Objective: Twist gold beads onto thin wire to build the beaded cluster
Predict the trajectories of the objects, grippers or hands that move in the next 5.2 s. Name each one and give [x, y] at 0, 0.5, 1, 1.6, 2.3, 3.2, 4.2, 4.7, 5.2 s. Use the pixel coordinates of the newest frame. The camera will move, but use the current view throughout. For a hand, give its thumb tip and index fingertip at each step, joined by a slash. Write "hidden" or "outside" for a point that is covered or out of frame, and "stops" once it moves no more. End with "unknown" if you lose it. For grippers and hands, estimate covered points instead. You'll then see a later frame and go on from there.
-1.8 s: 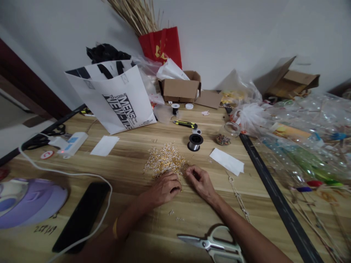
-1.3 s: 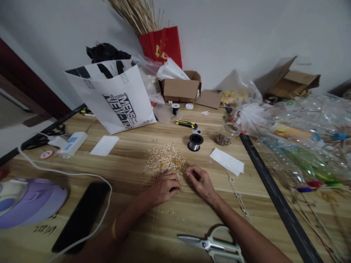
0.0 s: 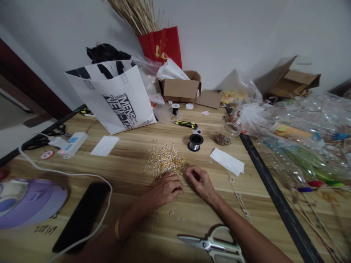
left hand: [183, 191]/[181, 193] [182, 191]/[181, 193] [182, 189]/[182, 191] [182, 188]/[181, 194] [181, 188]/[182, 192] [175, 187]/[176, 185] [171, 188]/[172, 191] stops

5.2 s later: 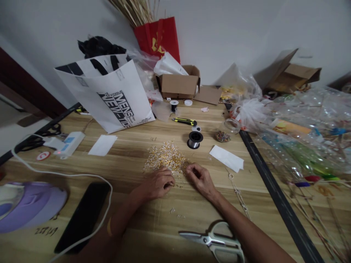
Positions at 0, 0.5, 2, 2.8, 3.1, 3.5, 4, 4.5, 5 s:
left hand: [170, 185]/[173, 188] [170, 184]/[176, 184] [181, 176]/[180, 179] [177, 187]/[178, 188] [181, 189]/[180, 191] [180, 186]/[179, 189] [176, 183]/[177, 186] [173, 178]/[174, 181] [171, 173]/[173, 176]
right hand: [188, 171]/[188, 174] [187, 171]/[187, 174] [184, 178]/[183, 180] stops

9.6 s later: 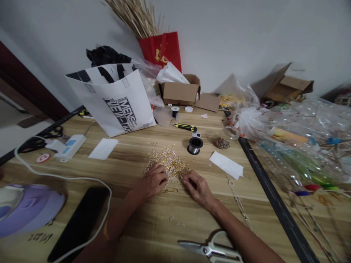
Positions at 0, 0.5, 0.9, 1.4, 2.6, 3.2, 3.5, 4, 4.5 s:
left hand: [167, 181]/[167, 184] [167, 177]/[166, 182] [170, 179]/[176, 178] [168, 176]/[172, 177] [174, 177]/[177, 180] [174, 176]/[176, 180] [176, 177]/[176, 181] [180, 179]/[180, 181] [180, 178]/[182, 181]

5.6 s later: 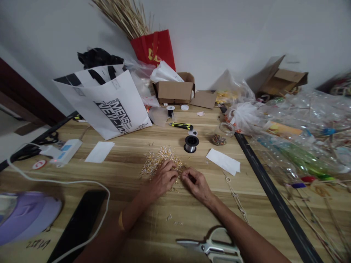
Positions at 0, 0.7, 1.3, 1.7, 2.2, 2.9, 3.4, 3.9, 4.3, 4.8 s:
left hand: [177, 177]/[178, 180] [180, 178]/[181, 180] [181, 178]/[182, 179] [180, 177]/[182, 179] [177, 174]/[178, 178] [172, 170]/[172, 172] [171, 173]/[169, 174] [163, 168]/[159, 169] [145, 160]/[143, 161] [132, 157]/[131, 158]

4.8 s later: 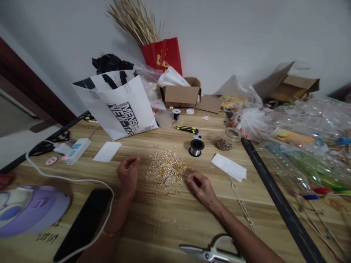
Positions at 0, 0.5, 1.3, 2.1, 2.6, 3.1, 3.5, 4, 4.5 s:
left hand: [139, 158]/[137, 159] [171, 171]/[169, 172] [182, 180]/[179, 178] [182, 182]/[181, 181] [183, 183]/[181, 182] [183, 183]/[182, 182] [183, 184]/[182, 183] [184, 184]/[182, 183] [184, 184]/[181, 179]

